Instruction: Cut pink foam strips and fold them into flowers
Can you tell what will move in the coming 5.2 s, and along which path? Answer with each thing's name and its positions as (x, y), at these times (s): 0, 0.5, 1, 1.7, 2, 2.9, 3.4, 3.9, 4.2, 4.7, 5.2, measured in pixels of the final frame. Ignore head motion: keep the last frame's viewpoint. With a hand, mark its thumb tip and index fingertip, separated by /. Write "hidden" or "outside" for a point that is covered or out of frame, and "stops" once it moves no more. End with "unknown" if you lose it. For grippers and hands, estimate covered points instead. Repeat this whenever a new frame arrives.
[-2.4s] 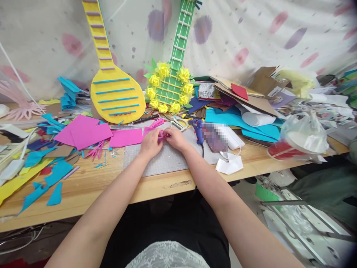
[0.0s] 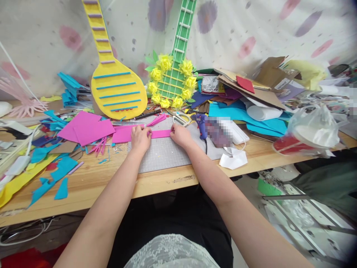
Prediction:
left hand: (150, 133)/(150, 133) (159, 135)/(152, 133) (160, 137)/(151, 131) (153, 136)/(147, 130) (142, 134)/(142, 129) (149, 132)/(150, 130) (153, 132)/(148, 130) (153, 134)/(150, 125) (152, 134)/(155, 131) (155, 136)/(156, 132) (155, 137)/(155, 134)
right hand: (173, 133)/(171, 131) (162, 134)/(170, 129) (175, 132)/(174, 129) (162, 133)/(160, 132) (163, 133)/(159, 132) (164, 131)/(158, 125) (160, 133)/(155, 132) (162, 134)/(157, 135) (165, 133)/(160, 135) (164, 136)/(161, 136) (161, 134)/(164, 135)

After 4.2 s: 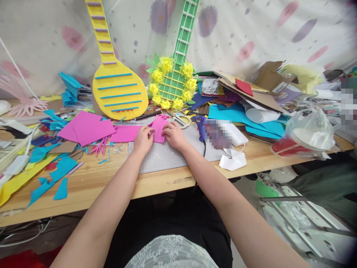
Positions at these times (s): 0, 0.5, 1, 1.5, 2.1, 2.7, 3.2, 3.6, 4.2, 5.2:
left hand: (153, 134)/(156, 132) (155, 137)/(156, 133) (155, 137)/(156, 135) (155, 137)/(158, 134) (156, 138)/(159, 137) (159, 137)/(158, 137) (159, 137)/(158, 137) (159, 137)/(159, 136) (148, 140)/(154, 131) (159, 140)/(162, 140)
right hand: (166, 134)/(160, 136) (164, 137)/(162, 137) (162, 135)/(164, 136) (161, 134)/(165, 136) (162, 134)/(165, 135) (162, 134)/(165, 135) (172, 132)/(170, 129) (163, 136)/(164, 132) (170, 132)/(167, 130) (171, 132)/(170, 122)

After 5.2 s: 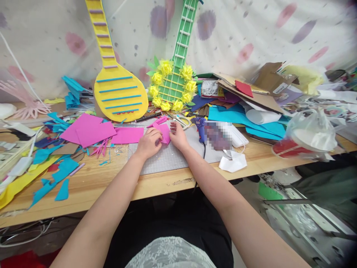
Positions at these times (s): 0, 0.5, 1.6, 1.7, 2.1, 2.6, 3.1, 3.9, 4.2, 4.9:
left hand: (159, 141)/(162, 141) (160, 140)/(163, 136) (160, 141)/(162, 141) (160, 141)/(162, 141) (160, 142)/(162, 142) (163, 142)/(162, 143) (166, 144)/(162, 142) stops
right hand: (171, 133)/(170, 124) (172, 132)/(172, 124) (165, 142)/(161, 135) (165, 142)/(161, 135) (164, 141)/(161, 136) (168, 138)/(163, 134) stops

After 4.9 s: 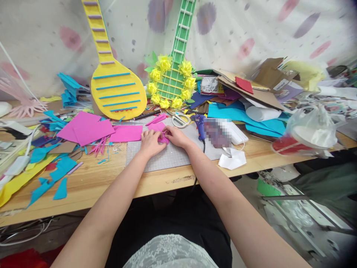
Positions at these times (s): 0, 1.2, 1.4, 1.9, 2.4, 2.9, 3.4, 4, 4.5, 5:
left hand: (166, 143)/(161, 140) (166, 139)/(161, 139) (166, 139)/(162, 139) (165, 140)/(162, 139) (165, 140)/(162, 140) (165, 140)/(162, 139) (165, 138)/(162, 138) (162, 140)/(161, 138) (153, 137)/(155, 134) (152, 141)/(159, 134)
right hand: (167, 136)/(162, 133) (169, 134)/(164, 128) (168, 136)/(165, 128) (168, 141)/(165, 130) (168, 138)/(167, 127) (172, 132)/(170, 127) (168, 141)/(168, 137) (165, 142)/(166, 138) (165, 143)/(167, 138) (170, 136)/(169, 133)

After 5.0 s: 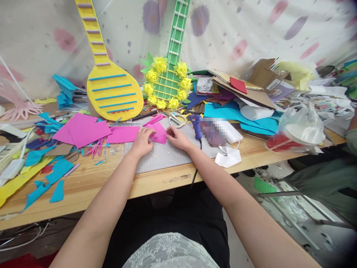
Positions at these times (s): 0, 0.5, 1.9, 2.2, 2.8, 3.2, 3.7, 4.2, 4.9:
left hand: (149, 142)/(156, 134) (155, 135)/(149, 127) (159, 130)/(161, 120) (156, 129)/(166, 122) (153, 134)/(161, 127) (156, 142)/(159, 135) (150, 139)/(157, 134) (156, 138)/(156, 139) (157, 138)/(154, 140)
right hand: (167, 136)/(166, 134) (170, 134)/(169, 131) (175, 130)/(173, 123) (173, 136)/(167, 125) (164, 137)/(162, 133) (160, 138)/(162, 138) (166, 138)/(161, 132) (164, 142)/(160, 134) (164, 138)/(161, 133)

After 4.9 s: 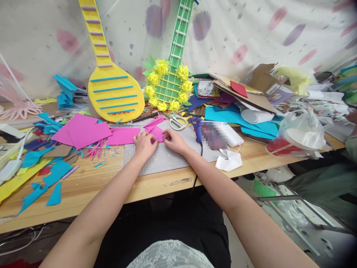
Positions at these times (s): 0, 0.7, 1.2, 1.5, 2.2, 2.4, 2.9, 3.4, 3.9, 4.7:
small pink craft sheet: (157, 134) (156, 133) (156, 134) (157, 133) (158, 133) (158, 132) (157, 133) (157, 136) (158, 136) (163, 126)
left hand: (158, 140)/(155, 142) (157, 139)/(154, 142) (156, 140)/(154, 142) (157, 140)/(156, 139) (159, 141)/(157, 140) (156, 141)/(157, 139) (152, 142)/(157, 140) (144, 135)/(147, 131) (148, 136)/(147, 129) (161, 130)/(154, 120)
right hand: (165, 141)/(162, 135) (163, 140)/(162, 137) (164, 140)/(161, 138) (163, 140)/(161, 138) (163, 141)/(160, 139) (162, 141)/(160, 139) (160, 140)/(161, 140) (169, 137)/(166, 133) (166, 140)/(161, 132) (173, 136)/(165, 130)

